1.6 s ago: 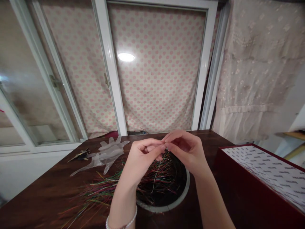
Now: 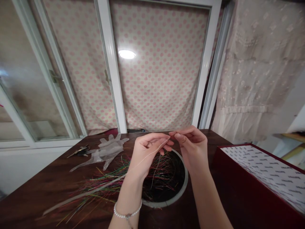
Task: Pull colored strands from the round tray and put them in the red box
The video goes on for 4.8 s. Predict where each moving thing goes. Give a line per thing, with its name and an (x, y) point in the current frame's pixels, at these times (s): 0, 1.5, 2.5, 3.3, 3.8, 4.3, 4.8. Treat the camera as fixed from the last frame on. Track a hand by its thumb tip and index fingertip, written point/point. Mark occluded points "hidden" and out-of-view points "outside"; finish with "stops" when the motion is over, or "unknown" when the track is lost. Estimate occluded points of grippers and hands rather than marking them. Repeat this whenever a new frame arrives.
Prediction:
white strand: (125, 176) (148, 126) (142, 160) (161, 185) (165, 182) (164, 182) (165, 157)
left hand: (168, 138)/(170, 138) (168, 136)/(166, 137) (164, 141)/(158, 140) (170, 145)/(172, 147) (172, 147)/(173, 151) (172, 147)/(174, 151) (163, 137)/(164, 137)
right hand: (175, 134)/(180, 135) (177, 133)/(181, 133) (170, 139)/(172, 135) (174, 133)/(169, 132) (170, 136)/(169, 134) (170, 135)/(168, 133) (168, 134)/(162, 128)

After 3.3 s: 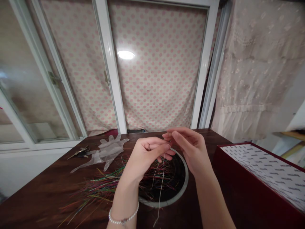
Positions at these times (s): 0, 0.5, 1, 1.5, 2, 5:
white strand: (162, 184) (166, 182) (165, 182) (165, 157) (160, 146) hidden
thin reddish-brown strand: hidden hidden hidden hidden (147, 159) (137, 143)
left hand: (170, 145)/(172, 147) (172, 147)/(173, 151) (172, 147)/(174, 151) (163, 137)/(164, 137) (159, 133)/(159, 133) (138, 158)/(139, 159)
right hand: (173, 133)/(168, 132) (170, 136)/(168, 134) (169, 135)/(168, 133) (167, 135)/(161, 128) (162, 142)/(161, 152) (248, 157)/(248, 160)

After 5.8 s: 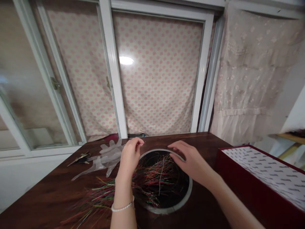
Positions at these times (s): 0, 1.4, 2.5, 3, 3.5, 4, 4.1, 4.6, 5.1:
thin reddish-brown strand: (157, 141) (162, 140) (160, 143) (160, 143) (161, 143) (164, 144) (164, 143) (169, 140) (172, 139)
left hand: (139, 145)/(144, 144) (156, 142)/(160, 144) (150, 140)/(156, 139) (149, 140)/(155, 140) (150, 140)/(156, 141) (152, 141)/(159, 139) (152, 141)/(159, 139) (154, 143)/(163, 144) (161, 146)/(166, 143)
right hand: (173, 154)/(168, 148) (177, 139)/(177, 129) (176, 150)/(171, 138) (178, 152)/(174, 139) (178, 151)/(175, 137) (175, 151)/(171, 146) (174, 150)/(171, 147) (182, 141)/(177, 141) (182, 140)/(182, 137)

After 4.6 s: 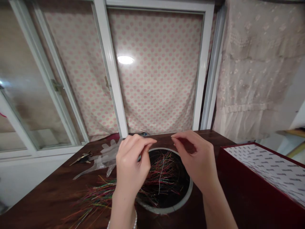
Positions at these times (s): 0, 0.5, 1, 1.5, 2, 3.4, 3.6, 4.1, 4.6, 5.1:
thin reddish-brown strand: (163, 140) (166, 139) (169, 144) (170, 149) (171, 146) (173, 149) (174, 149) (176, 150) (174, 145) (173, 143)
left hand: (148, 143)/(157, 144) (155, 146)/(159, 143) (162, 148)/(169, 147) (163, 149)/(170, 146) (168, 150)/(172, 157) (167, 151)/(174, 156) (168, 152)/(175, 157) (169, 153)/(175, 159) (169, 151)/(176, 152) (167, 149)/(174, 151)
right hand: (177, 140)/(172, 141) (177, 140)/(176, 136) (178, 142)/(175, 142) (175, 143)/(175, 147) (174, 145)/(171, 143) (174, 149)/(174, 145) (177, 151)/(177, 147) (176, 154)/(179, 148) (177, 151)/(175, 142) (179, 146)/(173, 143)

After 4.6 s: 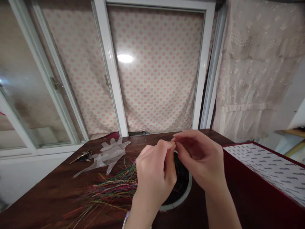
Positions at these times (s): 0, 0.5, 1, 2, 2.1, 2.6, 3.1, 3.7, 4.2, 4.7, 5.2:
thin reddish-brown strand: (174, 143) (173, 141) (164, 149) (158, 147) (158, 147) (160, 150) (158, 152) (166, 144) (169, 141) (156, 148) (133, 143)
left hand: (169, 148)/(176, 150) (167, 146)/(174, 149) (157, 150)/(163, 153) (145, 148)/(148, 147) (145, 147)/(148, 147) (147, 154)/(151, 158) (139, 159)/(143, 163) (141, 149)/(144, 141) (151, 147)/(156, 138) (152, 148)/(157, 152) (129, 141)/(130, 139)
right hand: (177, 148)/(175, 139) (179, 144)/(173, 140) (172, 151)/(164, 154) (175, 149)/(169, 150) (175, 148)/(169, 150) (176, 147)/(170, 149) (179, 146)/(174, 149) (173, 144)/(167, 147) (175, 143)/(170, 145) (162, 147)/(157, 149) (157, 175)/(153, 174)

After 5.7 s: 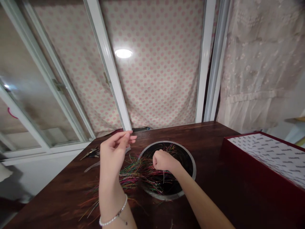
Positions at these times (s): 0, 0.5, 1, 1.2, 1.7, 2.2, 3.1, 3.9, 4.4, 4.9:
thin reddish-brown strand: (133, 134) (159, 132) (165, 135) (165, 137) (168, 139) (168, 138) (167, 137) (165, 136) (165, 137) (169, 141)
left hand: (131, 133)/(133, 131) (155, 133)/(157, 130) (163, 139)/(168, 132) (164, 141)/(170, 134) (167, 143)/(173, 137) (166, 142)/(172, 145) (166, 140)/(169, 144) (165, 140)/(167, 146) (165, 141)/(168, 146) (163, 144)/(172, 147)
right hand: (155, 164)/(155, 166) (166, 132)/(166, 133) (168, 135)/(164, 133) (168, 136)/(165, 134) (168, 137)/(167, 134) (171, 135)/(170, 135) (171, 139)/(169, 136) (171, 137)/(168, 133) (172, 139)/(166, 139) (173, 138)/(174, 137)

